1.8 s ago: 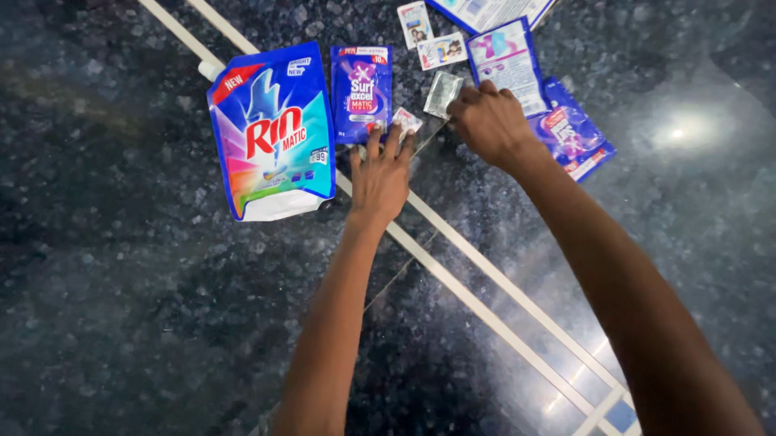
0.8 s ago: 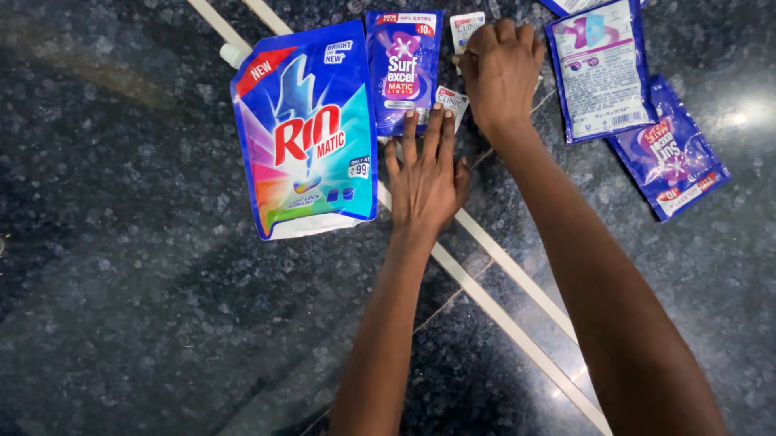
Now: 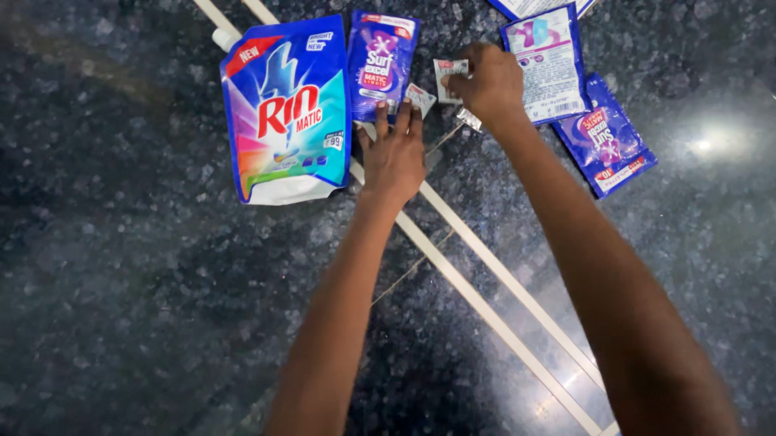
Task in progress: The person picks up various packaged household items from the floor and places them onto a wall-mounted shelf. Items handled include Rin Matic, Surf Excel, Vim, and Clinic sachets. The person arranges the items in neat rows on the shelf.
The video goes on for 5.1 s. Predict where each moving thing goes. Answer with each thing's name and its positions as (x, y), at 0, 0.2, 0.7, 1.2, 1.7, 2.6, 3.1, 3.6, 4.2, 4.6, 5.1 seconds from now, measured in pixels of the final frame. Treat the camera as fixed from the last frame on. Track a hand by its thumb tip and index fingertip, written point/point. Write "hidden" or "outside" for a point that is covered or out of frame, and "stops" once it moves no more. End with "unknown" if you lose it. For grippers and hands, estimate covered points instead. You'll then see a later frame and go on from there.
white Clinic Plus shampoo sachet: (452, 80) (437, 82) (228, 175) hidden hidden hidden hidden hidden hidden hidden hidden
left hand: (418, 151)/(413, 111) (418, 161)/(418, 122) (243, 166)/(227, 136) unknown
right hand: (446, 84)/(460, 65) (437, 79)/(448, 54) (249, 149)/(261, 128) unknown

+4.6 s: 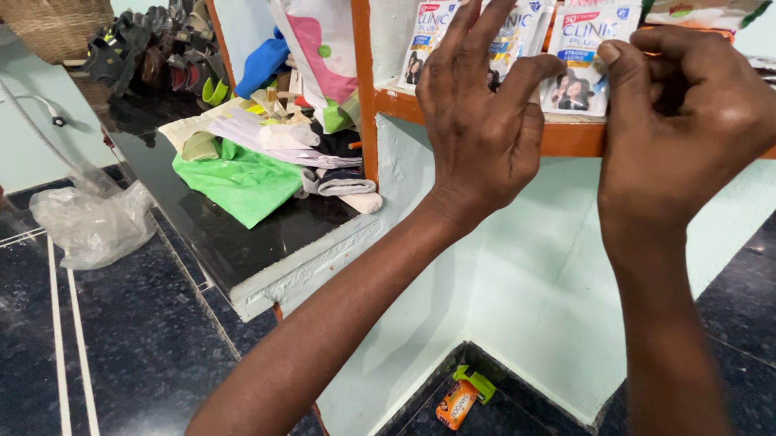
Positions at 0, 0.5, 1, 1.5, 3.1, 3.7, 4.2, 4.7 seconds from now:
left hand: (528, 100)/(556, 69) (520, 97)/(536, 72) (520, 98)/(532, 89) (525, 93)/(540, 65) outside outside outside outside
right hand: (622, 79)/(629, 60) (640, 78)/(639, 77) (642, 80)/(640, 90) (661, 86)/(638, 93) outside unknown

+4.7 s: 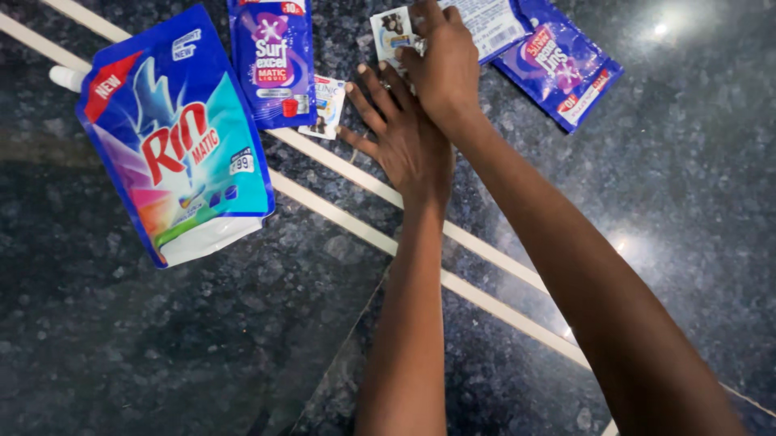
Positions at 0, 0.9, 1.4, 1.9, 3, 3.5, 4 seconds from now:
white Clinic Plus shampoo sachet: (395, 34) (426, 59) (446, 101) (394, 225) hidden hidden hidden
left hand: (432, 99)/(382, 63) (433, 113)/(435, 84) (429, 152)/(418, 114) (318, 210)/(309, 178) unknown
right hand: (404, 54)/(417, 11) (439, 82)/(442, 43) (458, 100)/(461, 76) (410, 171)/(375, 150) unknown

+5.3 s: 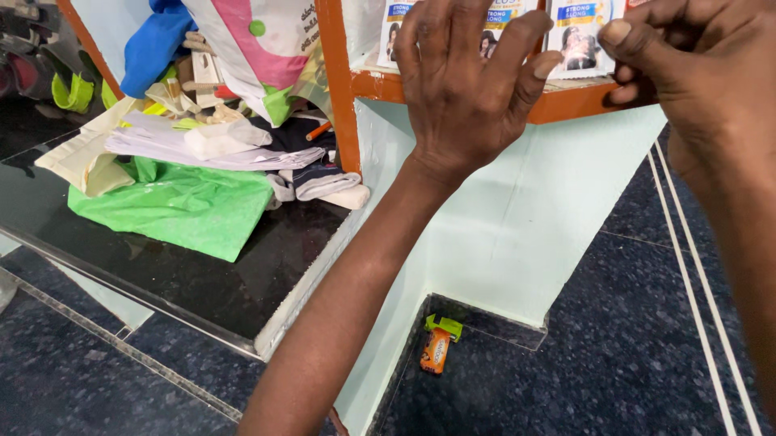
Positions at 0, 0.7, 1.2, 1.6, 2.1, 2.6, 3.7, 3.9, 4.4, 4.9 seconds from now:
white Clinic Plus shampoo sachet: (580, 30) (589, 26) (589, 24) (594, 26) (598, 26) (595, 29) hidden hidden hidden hidden
left hand: (554, 55)/(535, 16) (573, 79)/(549, 42) (571, 76)/(543, 50) (571, 71)/(542, 49) (571, 72)/(550, 37) (564, 72)/(556, 15) outside outside outside outside
right hand: (612, 24)/(618, 27) (617, 32)/(634, 34) (620, 37)/(638, 42) (615, 42)/(638, 42) (624, 57)/(648, 39) (625, 63)/(653, 34) outside outside outside outside

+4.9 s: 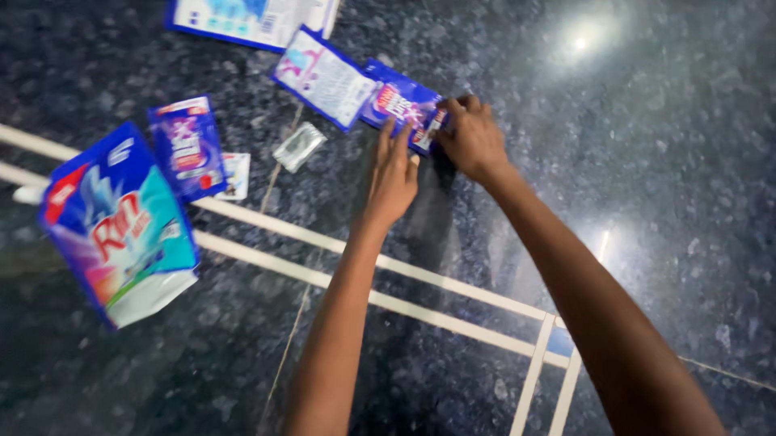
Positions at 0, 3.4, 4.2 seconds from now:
purple-blue Surf Excel Matic pouch: (405, 107) (193, 275) hidden
left hand: (412, 161)/(407, 124) (162, 291)/(159, 293) unknown

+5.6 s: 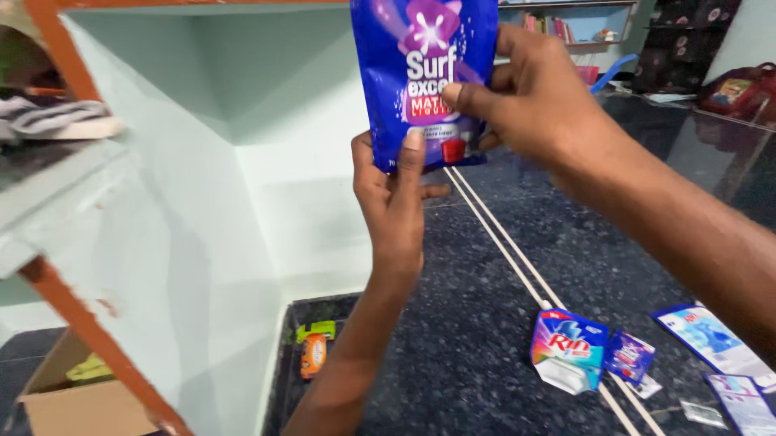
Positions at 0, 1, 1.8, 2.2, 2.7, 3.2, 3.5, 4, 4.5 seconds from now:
purple-blue Surf Excel Matic pouch: (426, 70) (237, 160) (471, 13) outside outside (351, 13) (356, 20) (357, 27) (360, 13)
left hand: (409, 137)/(402, 131) (226, 230)/(224, 224) (372, 85)/(375, 51) (344, 29)/(369, 1) (324, 9)/outside (346, 16)/(348, 12) outside outside (370, 38)/(367, 36)
right hand: (449, 94)/(454, 64) (266, 195)/(270, 147) (473, 27)/(485, 28) outside (374, 1)/outside (364, 20)/(364, 17) (364, 34)/(369, 22) (365, 49)/(377, 27) (367, 63)/(384, 11)

